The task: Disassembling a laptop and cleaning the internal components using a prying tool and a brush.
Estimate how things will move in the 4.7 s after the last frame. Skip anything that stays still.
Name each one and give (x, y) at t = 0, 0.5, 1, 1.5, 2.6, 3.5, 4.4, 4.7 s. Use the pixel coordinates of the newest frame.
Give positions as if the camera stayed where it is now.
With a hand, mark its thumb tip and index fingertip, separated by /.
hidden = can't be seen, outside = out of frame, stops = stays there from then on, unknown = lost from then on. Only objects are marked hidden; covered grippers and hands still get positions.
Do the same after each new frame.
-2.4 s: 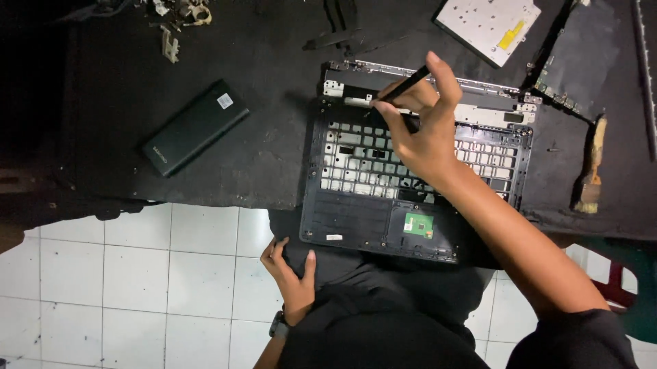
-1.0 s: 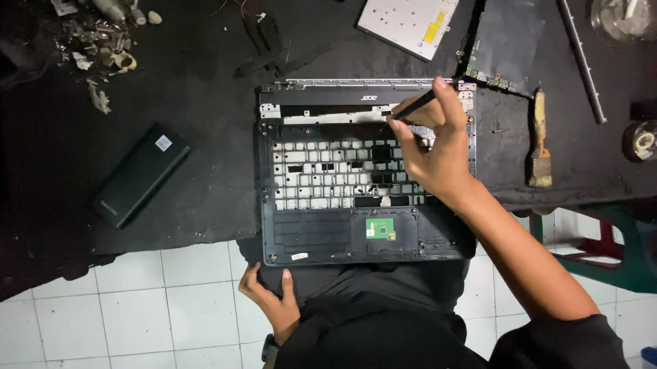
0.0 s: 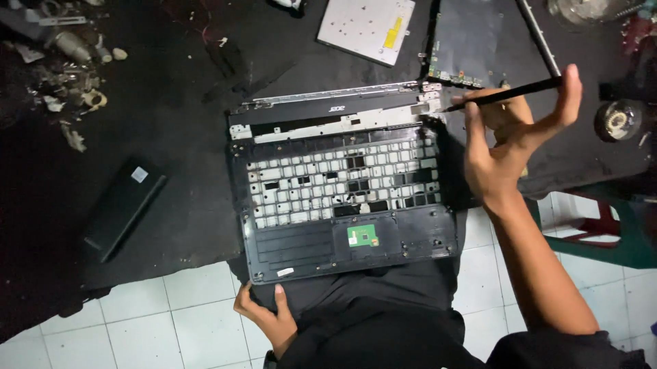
black pen-shaped prying tool: (503, 95) (477, 101) (479, 102) (487, 99) (492, 104) (480, 107) (500, 101) (500, 101)
right hand: (476, 98)/(567, 79) (450, 111)/(521, 82) (452, 112)/(524, 81) (458, 107)/(534, 78) (462, 112)/(542, 86) (451, 119)/(520, 87) (469, 109)/(552, 78) (471, 110)/(552, 80)

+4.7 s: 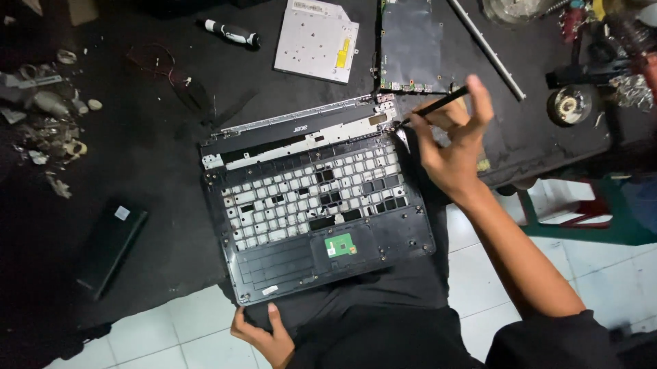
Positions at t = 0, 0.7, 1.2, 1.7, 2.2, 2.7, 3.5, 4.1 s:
black pen-shaped prying tool: (436, 106) (428, 141) (396, 198) (378, 222) (371, 222) stops
left hand: (269, 306)/(245, 308) (270, 305)/(246, 306) (311, 296)/(327, 291) (320, 301)/(319, 273) (322, 241)/(302, 194) stops
right hand: (418, 116)/(470, 83) (430, 167)/(436, 119) (395, 221)/(390, 190) (357, 231)/(359, 230) (349, 232)/(349, 232) stops

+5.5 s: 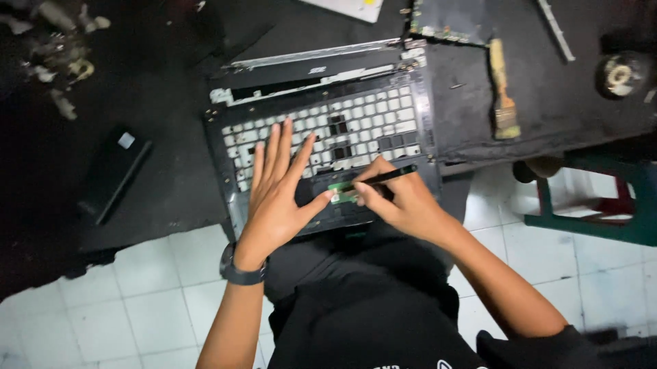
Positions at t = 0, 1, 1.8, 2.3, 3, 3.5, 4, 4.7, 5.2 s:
black pen-shaped prying tool: (380, 178) (380, 176) (379, 175) (379, 176) (394, 175) (397, 178) (398, 177) (396, 177) (392, 181)
left hand: (333, 190)/(314, 134) (332, 190)/(313, 133) (330, 189)/(311, 133) (331, 189)/(312, 133) (332, 189)/(312, 133) (318, 172)/(313, 132) stops
right hand: (359, 188)/(355, 187) (356, 185)/(356, 190) (357, 183)/(353, 183) (356, 184)/(353, 186) (369, 180)/(371, 186) (371, 184)/(371, 184) (372, 185)/(372, 185) (370, 186)/(370, 180) (367, 187)/(363, 183)

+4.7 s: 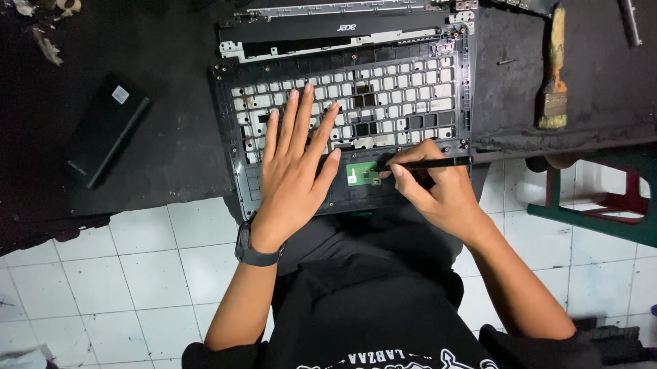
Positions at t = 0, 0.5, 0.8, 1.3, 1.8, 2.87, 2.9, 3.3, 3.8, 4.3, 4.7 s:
black pen-shaped prying tool: (425, 164) (421, 168) (420, 169) (431, 165) (431, 164) (428, 166) (425, 166) (418, 172) (418, 172) (420, 171) (439, 182)
right hand: (395, 171)/(395, 164) (393, 172)/(386, 166) (393, 176)/(389, 172) (398, 171)/(399, 170) (397, 171)/(399, 171) (395, 170)/(395, 167) (395, 171)/(393, 167) (391, 177)/(390, 175) (390, 177)/(389, 174) (392, 175)/(391, 174) (408, 183)/(411, 181)

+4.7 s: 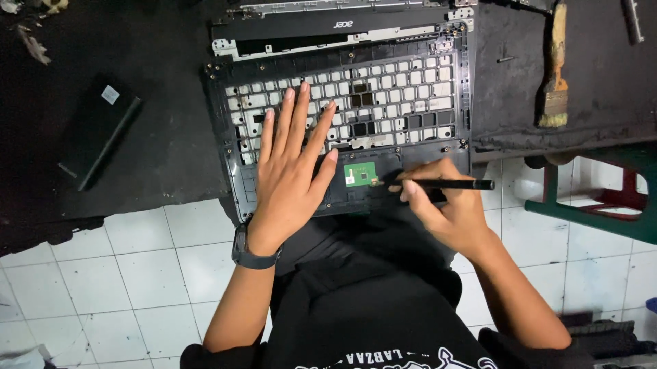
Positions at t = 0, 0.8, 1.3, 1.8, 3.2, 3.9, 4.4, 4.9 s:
black pen-shaped prying tool: (439, 183) (403, 241) (399, 236) (398, 237) (395, 234) (433, 132) (402, 116) (396, 121)
left hand: (334, 149)/(333, 103) (373, 185)/(379, 173) (372, 185)/(378, 180) (370, 184)/(378, 181) (371, 185)/(376, 181) (375, 187)/(374, 168) (376, 184)/(370, 157) (375, 185)/(366, 156)
right hand: (407, 184)/(411, 182) (387, 225)/(402, 229) (383, 221)/(398, 224) (382, 222)/(400, 225) (380, 222)/(397, 224) (401, 142)/(414, 137) (379, 131)/(407, 147) (372, 136)/(401, 147)

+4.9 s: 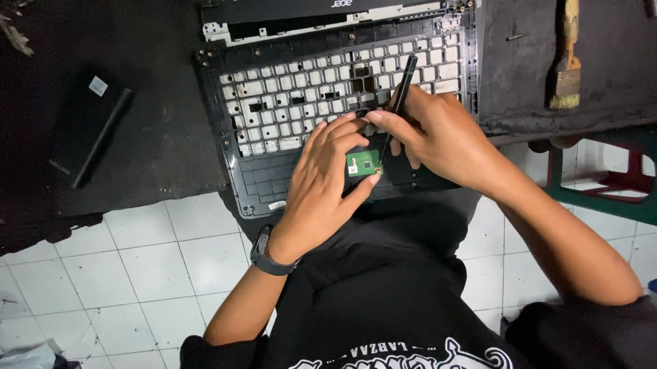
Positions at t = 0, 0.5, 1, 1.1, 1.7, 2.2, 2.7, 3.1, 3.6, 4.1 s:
black pen-shaped prying tool: (398, 107) (396, 106) (398, 106) (398, 106) (528, 94) (484, 93) stops
wooden-handled paintbrush: (569, 48) (569, 48) (569, 48) (569, 48) (569, 48) (569, 48) (571, 44) (630, 83) (390, 178) (438, 131)
left hand: (377, 174)/(367, 145) (377, 174)/(365, 145) (377, 173)/(365, 146) (377, 173)/(367, 146) (380, 168)/(375, 158) (380, 168)/(375, 155) (383, 168)/(378, 155) (363, 162)/(365, 155) (332, 186)/(312, 112) (334, 185)/(313, 112)
right hand: (373, 122)/(403, 134) (372, 125)/(406, 135) (373, 124)/(408, 136) (374, 123)/(407, 135) (505, 86)/(544, 120) (575, 55)/(601, 77) (553, 59)/(589, 79) (610, 95)/(574, 107) (368, 190)/(377, 171) (422, 145)/(423, 124)

